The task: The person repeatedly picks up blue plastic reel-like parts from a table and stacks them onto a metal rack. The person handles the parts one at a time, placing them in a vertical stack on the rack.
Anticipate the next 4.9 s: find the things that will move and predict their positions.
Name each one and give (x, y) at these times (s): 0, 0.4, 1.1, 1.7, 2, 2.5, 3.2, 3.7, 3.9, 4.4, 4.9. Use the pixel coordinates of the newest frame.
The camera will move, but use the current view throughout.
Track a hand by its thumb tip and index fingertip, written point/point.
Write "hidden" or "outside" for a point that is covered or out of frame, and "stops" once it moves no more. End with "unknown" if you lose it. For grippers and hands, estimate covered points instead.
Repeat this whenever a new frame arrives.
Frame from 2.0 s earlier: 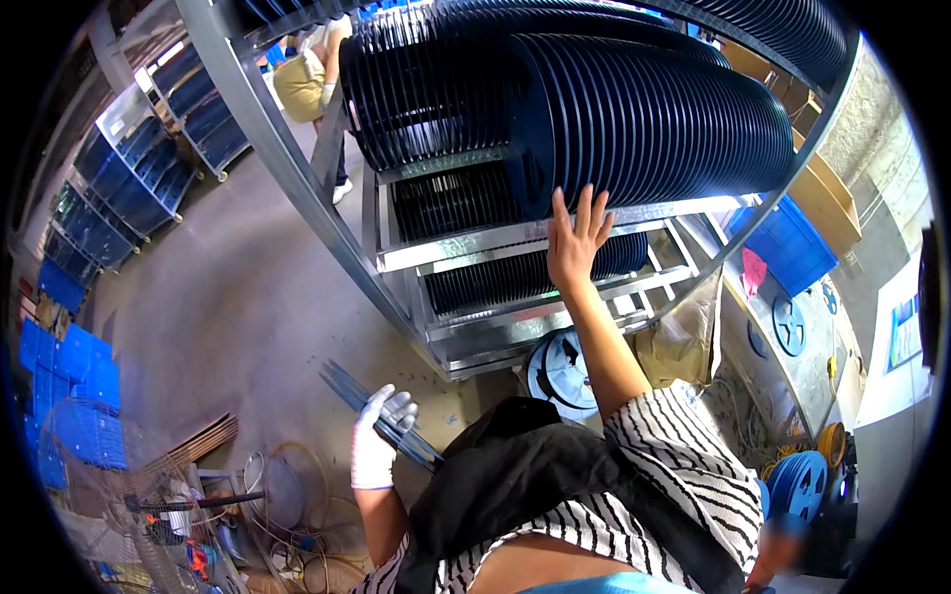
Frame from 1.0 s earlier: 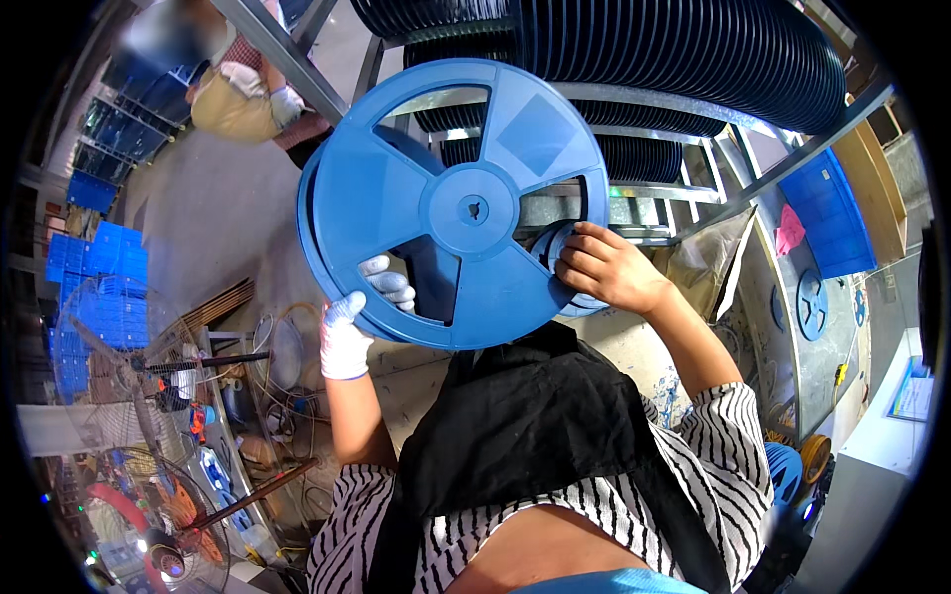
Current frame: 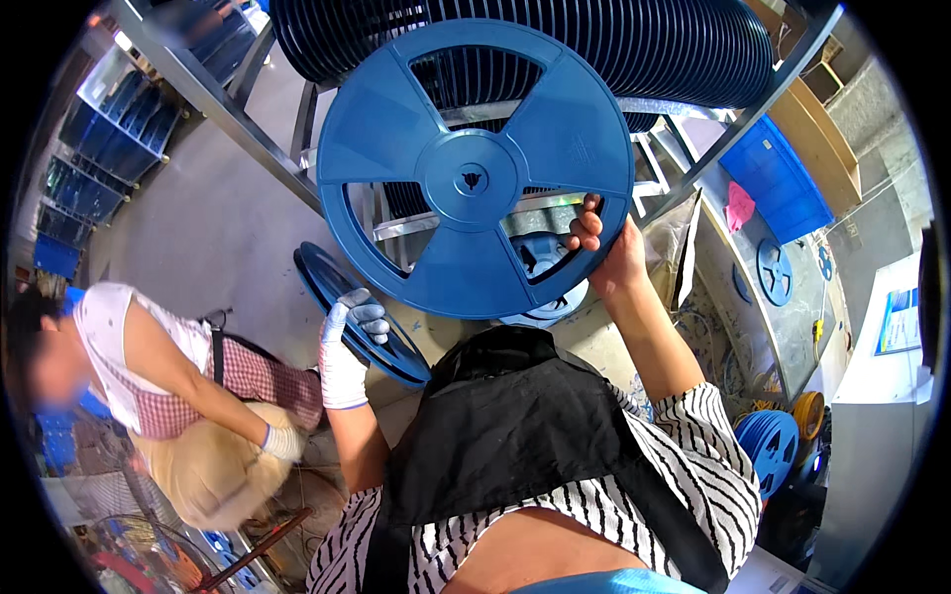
blue plastic reel: (473, 178) (444, 161) (392, 216) (388, 246) (388, 260) (391, 268) (383, 196) (426, 11) (421, 2) (426, 22) (426, 22)
blue plastic reel: (361, 315) (346, 322) (232, 289) (234, 292) (235, 302) (241, 309) (303, 311) (311, 313) (310, 305) (310, 296) (311, 261)
left hand: (335, 305)/(361, 294) (314, 309)/(339, 296) (294, 316)/(286, 290) (303, 353)/(291, 325) (304, 365)/(294, 338) (297, 363)/(295, 335) (316, 308)/(318, 289) (312, 308)/(311, 291) (311, 302)/(311, 286) (311, 293)/(313, 279) (280, 300)/(281, 272)
right hand: (613, 198)/(592, 203) (585, 179)/(566, 183) (544, 185)/(502, 195) (363, 184)/(365, 184) (364, 200)/(364, 205) (406, 160)/(410, 178) (594, 164)/(528, 182) (496, 36)/(479, 47) (461, 20)/(456, 35) (449, 67)/(458, 29) (420, 333)/(387, 294)

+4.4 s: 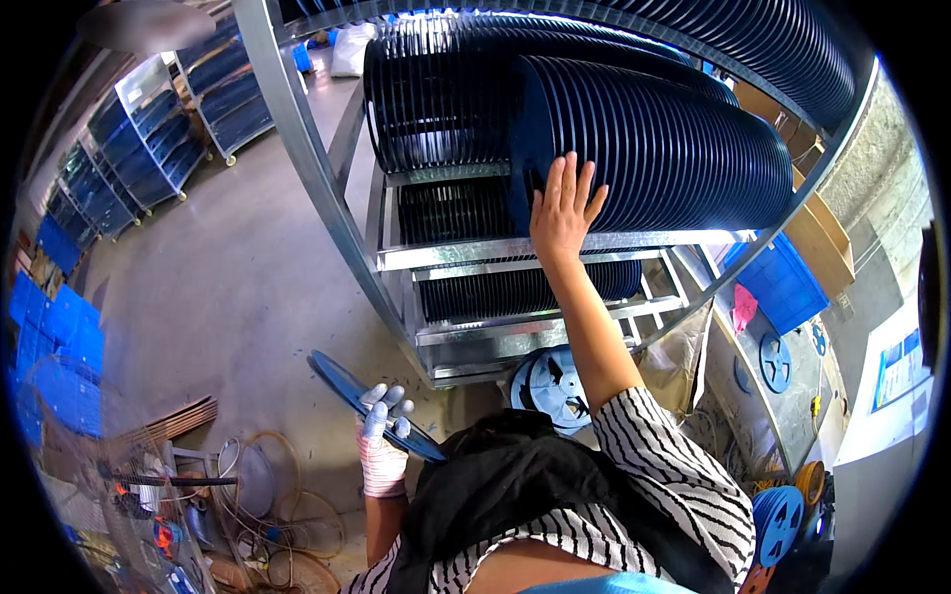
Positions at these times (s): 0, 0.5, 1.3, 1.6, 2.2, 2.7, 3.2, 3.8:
blue plastic reel: (377, 405) (400, 378) (455, 385) (464, 361) (471, 314) (492, 299) (519, 270) (486, 142)
left hand: (380, 404)/(380, 388) (363, 414)/(365, 385) (343, 445)/(378, 424) (302, 425)/(384, 403) (298, 426)/(297, 394) (355, 402)/(338, 376) (517, 324)/(483, 277) (496, 178)/(491, 155)
right hand: (537, 193)/(555, 159) (477, 447)/(448, 408) (561, 462)/(551, 421) (574, 462)/(565, 412) (599, 307)/(583, 330) (610, 308)/(594, 325) (616, 390)/(561, 356) (649, 359)/(623, 351)

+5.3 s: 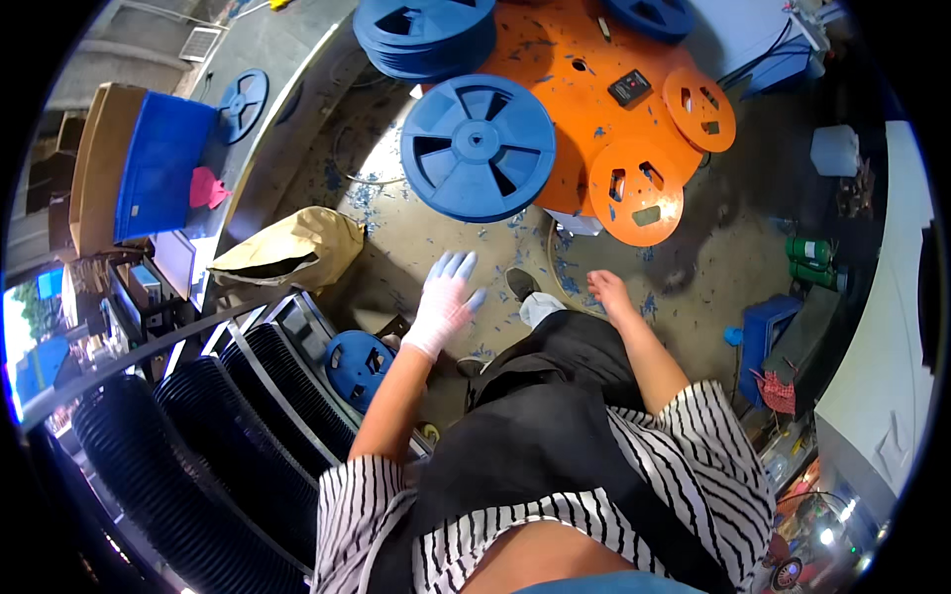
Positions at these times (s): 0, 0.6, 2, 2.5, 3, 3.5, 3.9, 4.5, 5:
blue plastic reel: (477, 143) (480, 142) (359, 300) (344, 548) (358, 555) (374, 559) (327, 577) (294, 580) outside
blue plastic reel: hidden hidden hidden hidden hidden (419, 539) (440, 529) (450, 545) (444, 534)
left hand: (481, 292)/(472, 253) (505, 217)/(500, 206) (288, 404)/(287, 352) (392, 593)/(367, 576) outside/(389, 583) (417, 585)/(404, 567) (451, 571)/(446, 562) (460, 572)/(455, 566) (448, 548)/(446, 542)
right hand: (591, 274)/(586, 276) (594, 304)/(587, 307) (523, 284)/(516, 257) (430, 439)/(390, 441) (398, 464)/(385, 477) (359, 513)/(354, 505) (291, 533)/(302, 533) (276, 556)/(284, 558) outside/(273, 591)

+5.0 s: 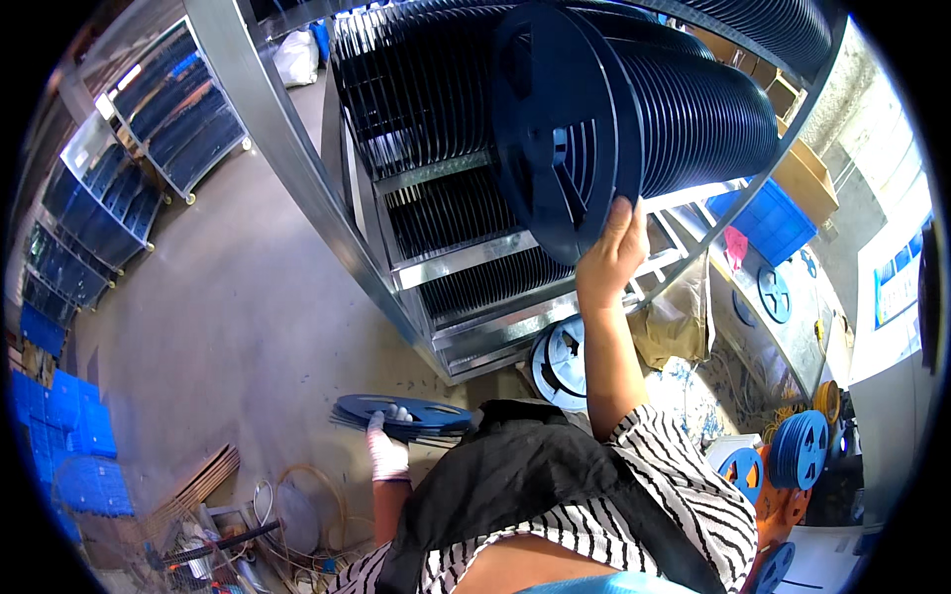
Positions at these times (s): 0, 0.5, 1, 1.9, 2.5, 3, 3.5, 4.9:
blue plastic reel: (562, 134) (522, 152) hidden hidden hidden hidden hidden hidden
blue plastic reel: (404, 413) (385, 406) (342, 422) (438, 417) (494, 304) (604, 203) (545, 130) (502, 137)
blue plastic reel: hidden hidden hidden (401, 508) (409, 499) (404, 479) (391, 463) (383, 452)
left hand: (376, 409)/(386, 408) (367, 446)/(360, 428) (328, 526)/(308, 493) (356, 518)/(366, 501) (363, 504)/(371, 494) (362, 479)/(371, 470) (352, 464)/(359, 457) (356, 449)/(363, 443)
right hand: (626, 198)/(604, 198) (546, 207)/(567, 173) (455, 423)/(425, 409) (533, 318)/(521, 342) (617, 271)/(604, 285) (695, 267)/(671, 262) (598, 174)/(609, 162) (530, 178)/(551, 141)

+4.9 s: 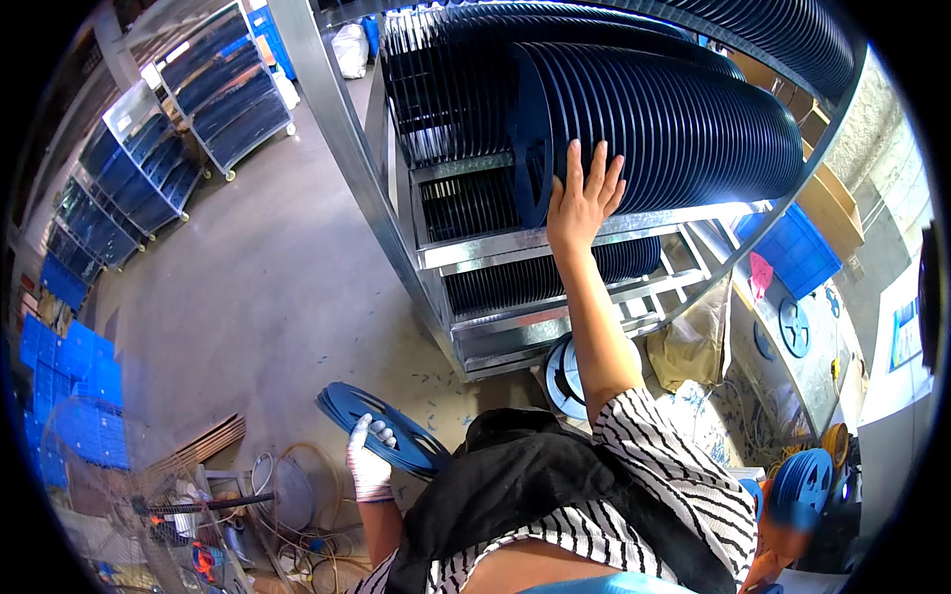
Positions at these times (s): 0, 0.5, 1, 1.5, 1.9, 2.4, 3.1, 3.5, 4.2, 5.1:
blue plastic reel: (386, 428) (393, 432) (386, 421) (378, 427) (399, 407) (416, 383) (544, 242) (555, 216) (565, 134) (530, 139)
blue plastic reel: hidden hidden hidden hidden (327, 473) (342, 472) (378, 457) (375, 429) (391, 392) (375, 391)
left hand: (360, 421)/(368, 417) (371, 426)/(377, 422) (348, 449)/(354, 430) (295, 495)/(304, 469) (346, 510)/(331, 477) (326, 499)/(323, 464) (334, 451)/(338, 433) (333, 419)/(340, 403) (362, 385)/(368, 371) (342, 404)/(348, 380)
right hand: (555, 177)/(576, 143) (541, 181)/(569, 143) (490, 402)/(462, 375) (492, 443)/(470, 430) (523, 391)/(517, 401) (549, 368)/(550, 381) (649, 269)/(635, 271) (661, 259)/(643, 258) (612, 193)/(615, 168) (482, 354)/(465, 321)

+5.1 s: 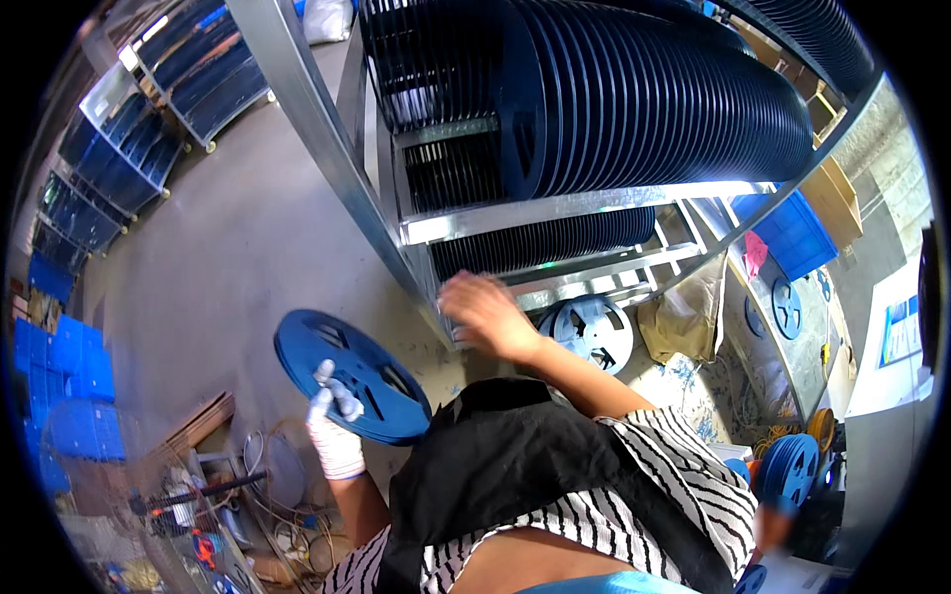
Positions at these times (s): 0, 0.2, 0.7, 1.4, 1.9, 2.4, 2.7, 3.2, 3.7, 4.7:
blue plastic reel: (357, 374) (337, 373) (335, 384) (419, 372) (482, 268) (568, 207) (579, 124) (536, 87) (504, 102) (504, 102)
blue plastic reel: hidden hidden (331, 456) (244, 457) (336, 441) (339, 433) (339, 415) (340, 412) (344, 394) (345, 386)
left hand: (323, 392)/(327, 365) (283, 453)/(283, 413) (303, 511)/(288, 473) (277, 470)/(268, 431) (292, 442)/(285, 412) (299, 431)/(296, 403) (306, 410)/(303, 384) (313, 404)/(313, 379) (317, 395)/(317, 368) (272, 491)/(290, 438)
right hand: (469, 332)/(450, 299) (448, 410)/(411, 384) (476, 377)/(448, 379) (602, 439)/(573, 403) (626, 265)/(614, 277) (719, 261)/(683, 263) (664, 231)/(634, 216) (576, 154)/(571, 142) (525, 185)/(546, 154) (487, 420)/(464, 417)

